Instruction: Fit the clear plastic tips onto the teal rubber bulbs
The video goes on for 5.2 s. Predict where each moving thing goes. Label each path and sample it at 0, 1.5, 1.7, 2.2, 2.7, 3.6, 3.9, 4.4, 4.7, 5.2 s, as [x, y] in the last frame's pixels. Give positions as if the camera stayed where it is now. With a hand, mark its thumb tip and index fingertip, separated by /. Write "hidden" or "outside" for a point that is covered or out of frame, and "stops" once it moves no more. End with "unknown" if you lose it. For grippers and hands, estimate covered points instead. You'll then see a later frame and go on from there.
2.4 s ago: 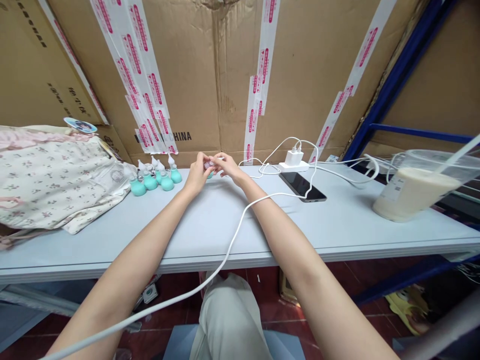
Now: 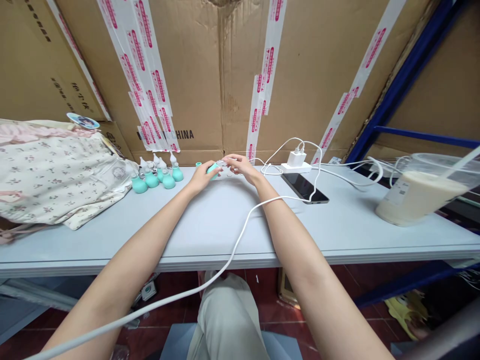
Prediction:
teal rubber bulb: [211, 169] [212, 173] [211, 173] [210, 173] [208, 174] [209, 170] [207, 161] [214, 163] [209, 183] [210, 183]
clear plastic tip: [221, 164] [220, 173] [219, 172] [218, 172] [217, 172] [217, 155] [207, 145] [209, 150] [199, 173] [198, 173]
left hand: [222, 168]/[222, 171] [222, 173]/[215, 180] [222, 173]/[215, 179] [221, 174]/[211, 180] [220, 173]/[211, 179] [202, 148]/[218, 163] [186, 147]/[208, 152] [192, 147]/[199, 150] [173, 139]/[196, 147] [176, 136]/[197, 150]
right hand: [223, 160]/[224, 162] [218, 170]/[221, 174] [217, 169]/[219, 172] [216, 170]/[218, 173] [213, 169]/[216, 172] [220, 146]/[221, 141] [203, 162]/[202, 153] [208, 169]/[209, 160] [207, 187]/[205, 182] [207, 188]/[204, 182]

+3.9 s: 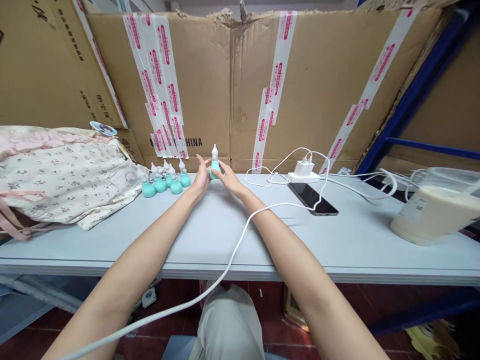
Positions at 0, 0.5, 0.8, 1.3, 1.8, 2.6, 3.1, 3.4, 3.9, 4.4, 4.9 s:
teal rubber bulb: [215, 168] [221, 171] [216, 189] [217, 189] [209, 190] [210, 176] [167, 180] [159, 188] [159, 190] stops
clear plastic tip: [215, 153] [217, 157] [206, 179] [205, 179] [195, 181] [205, 162] [168, 165] [160, 170] [159, 172] hidden hidden
left hand: [195, 154]/[216, 159] [201, 154]/[207, 157] [183, 146]/[204, 154] [186, 144]/[205, 157] [180, 140]/[200, 156] [212, 161]/[210, 155] [174, 164]/[174, 155] [163, 171]/[162, 165] [160, 177]/[158, 166] unknown
right hand: [211, 169]/[210, 160] [215, 175]/[216, 167] [213, 193]/[211, 189] [213, 195]/[211, 188] [207, 193]/[204, 187] [208, 179]/[206, 168] [227, 182]/[213, 175] [226, 186]/[212, 180] [224, 188]/[212, 185] [220, 190]/[210, 189] [219, 192]/[209, 192]

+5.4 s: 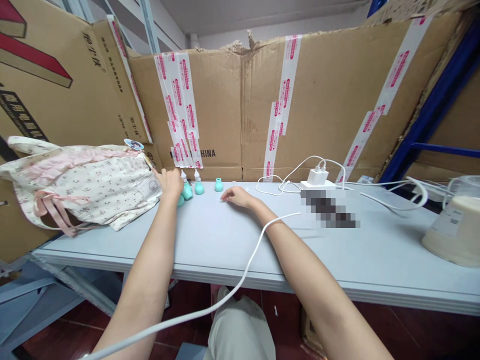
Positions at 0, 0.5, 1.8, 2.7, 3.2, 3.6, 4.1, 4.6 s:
left hand: [179, 178]/[179, 175] [182, 177]/[179, 175] [180, 170]/[181, 168] [186, 170]/[188, 170] [190, 169]/[190, 165] [236, 187]/[235, 184] [235, 182]/[234, 180] [234, 196]/[233, 192]
right hand: [229, 200]/[221, 200] [227, 200]/[220, 201] [226, 201]/[219, 202] [246, 190]/[247, 184] [251, 189]/[250, 189] [239, 181]/[236, 178] [250, 183]/[247, 181] [253, 190]/[252, 192]

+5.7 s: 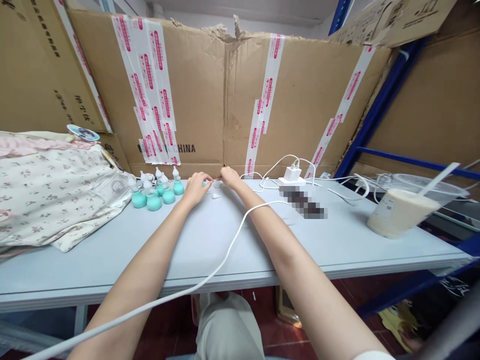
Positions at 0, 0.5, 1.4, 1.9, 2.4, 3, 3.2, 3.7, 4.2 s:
clear plastic tip: [215, 196] [215, 196] [235, 188] stops
left hand: [211, 181]/[212, 183] [210, 182]/[210, 183] [236, 189]/[239, 187] [232, 190]/[237, 185] [232, 191]/[239, 190] [239, 191]/[237, 197] stops
right hand: [219, 180]/[217, 180] [220, 180]/[217, 181] [241, 180]/[239, 176] [236, 186]/[231, 187] [232, 192]/[230, 190] [232, 196]/[231, 190] [231, 196]/[230, 190] [231, 191]/[228, 187] [231, 190]/[228, 187]

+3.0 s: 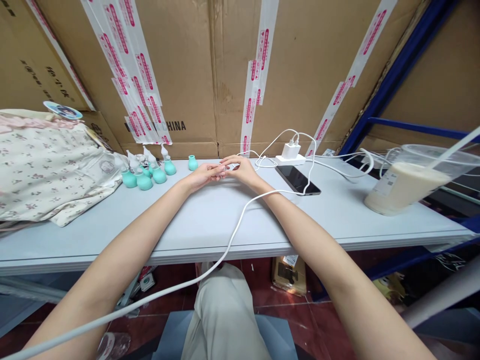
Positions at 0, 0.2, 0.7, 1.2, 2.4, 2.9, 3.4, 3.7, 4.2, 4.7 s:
teal rubber bulb: [193, 163] [193, 163] [193, 163] [193, 163] [193, 163] [193, 163] [193, 163] [193, 163] [193, 163] [205, 165]
clear plastic tip: [224, 170] [224, 169] [222, 168] [222, 168] [205, 160] [214, 161] [214, 165] [216, 164] [220, 167] [220, 164]
left hand: [226, 168]/[226, 175] [226, 167]/[226, 174] [225, 168]/[223, 177] [223, 168]/[223, 174] [212, 161]/[203, 156] [216, 161]/[209, 162] [215, 166]/[214, 164] [216, 164]/[214, 163] [216, 169]/[209, 155] [210, 167]/[209, 163]
right hand: [221, 174]/[220, 168] [220, 174]/[219, 168] [220, 169]/[217, 165] [219, 168]/[217, 165] [217, 160]/[217, 156] [214, 157]/[219, 157] [215, 165]/[222, 167] [217, 161]/[222, 164] [225, 160]/[224, 161] [223, 160]/[221, 159]

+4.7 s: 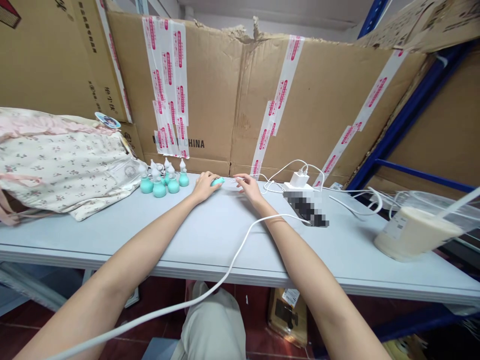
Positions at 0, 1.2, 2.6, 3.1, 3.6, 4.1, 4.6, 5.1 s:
teal rubber bulb: [217, 182] [222, 183] [229, 191] [229, 191] [228, 179] [229, 181] [236, 193] [229, 194]
clear plastic tip: [232, 183] [234, 184] [238, 192] [240, 186] [227, 168] [227, 167] [230, 196] [218, 190]
left hand: [222, 184]/[221, 180] [230, 187]/[229, 182] [235, 194]/[235, 192] [235, 194]/[236, 191] [226, 175]/[231, 173] [194, 161]/[198, 156] [209, 164]/[221, 164] [204, 160]/[220, 170]
right hand: [236, 179]/[233, 178] [233, 185]/[237, 182] [234, 196]/[235, 192] [234, 194]/[241, 180] [225, 183]/[221, 179] [228, 185]/[225, 184] [234, 200]/[233, 200] [228, 199]/[226, 196]

